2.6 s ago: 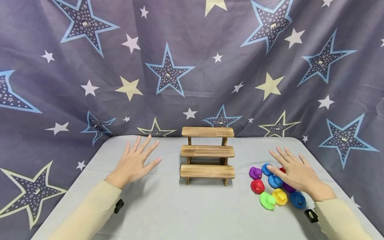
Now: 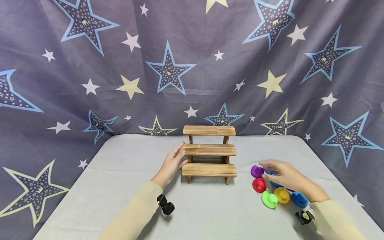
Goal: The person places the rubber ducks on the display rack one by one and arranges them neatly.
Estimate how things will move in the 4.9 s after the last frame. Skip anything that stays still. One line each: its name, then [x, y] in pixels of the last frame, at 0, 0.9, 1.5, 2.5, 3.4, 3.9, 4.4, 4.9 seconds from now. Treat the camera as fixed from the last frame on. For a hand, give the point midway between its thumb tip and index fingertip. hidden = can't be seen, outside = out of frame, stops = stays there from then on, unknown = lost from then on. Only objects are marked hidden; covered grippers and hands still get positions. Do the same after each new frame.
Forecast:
purple rubber duck: [257, 172] [256, 171] [256, 171] [254, 154] [221, 137] [205, 129] [196, 126] [193, 126]
right hand: [256, 169] [252, 171] [252, 171] [249, 155] [217, 138] [201, 131] [191, 128] [189, 127]

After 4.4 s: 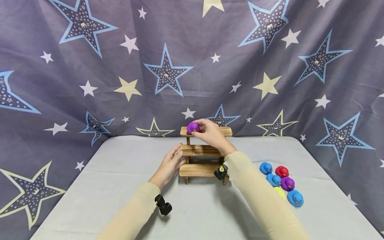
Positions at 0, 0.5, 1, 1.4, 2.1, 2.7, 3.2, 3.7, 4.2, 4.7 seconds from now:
right hand: [189, 129] [187, 128] [187, 128] [187, 128] [197, 132] [216, 141] [228, 151] [240, 166] [247, 181] [248, 185]

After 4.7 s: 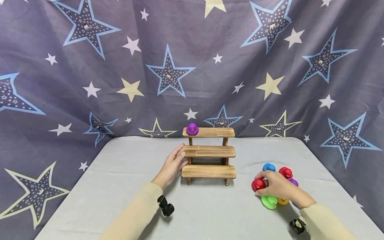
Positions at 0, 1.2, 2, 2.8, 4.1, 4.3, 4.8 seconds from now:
red rubber duck: [258, 185] [258, 176] [247, 161] [226, 143] [209, 126] stops
right hand: [251, 186] [250, 178] [241, 162] [220, 145] [204, 128] stops

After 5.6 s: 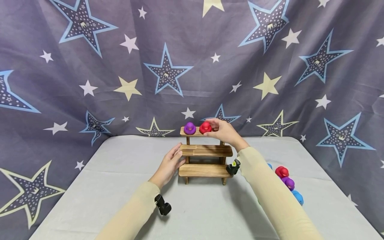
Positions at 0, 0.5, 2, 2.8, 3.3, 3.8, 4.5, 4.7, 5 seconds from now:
green rubber duck: [262, 200] [262, 200] [262, 200] [262, 200] [265, 199] [265, 198] [264, 198] [263, 197] [261, 191]
right hand: [201, 127] [204, 124] [232, 160] [253, 192] [258, 200] [257, 199] [256, 199] [255, 198] [254, 192]

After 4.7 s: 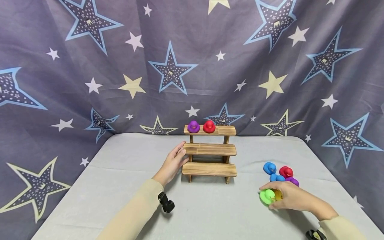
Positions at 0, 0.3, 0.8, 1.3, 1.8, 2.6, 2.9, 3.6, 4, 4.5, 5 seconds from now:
green rubber duck: [268, 197] [266, 191] [261, 171] [252, 154] [242, 141] [229, 127] stops
right hand: [259, 198] [258, 192] [252, 171] [244, 154] [235, 142] [222, 127] [222, 126] [221, 126] [221, 127] [221, 126] [224, 127]

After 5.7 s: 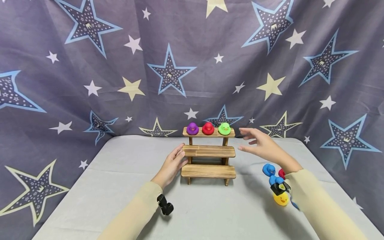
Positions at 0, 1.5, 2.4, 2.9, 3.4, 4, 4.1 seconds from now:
blue rubber duck: [269, 170] [269, 170] [268, 169] [268, 169] [270, 164] [263, 159] [262, 158]
right hand: [235, 138] [258, 164] [260, 169] [260, 168] [260, 164] [254, 158] [253, 158]

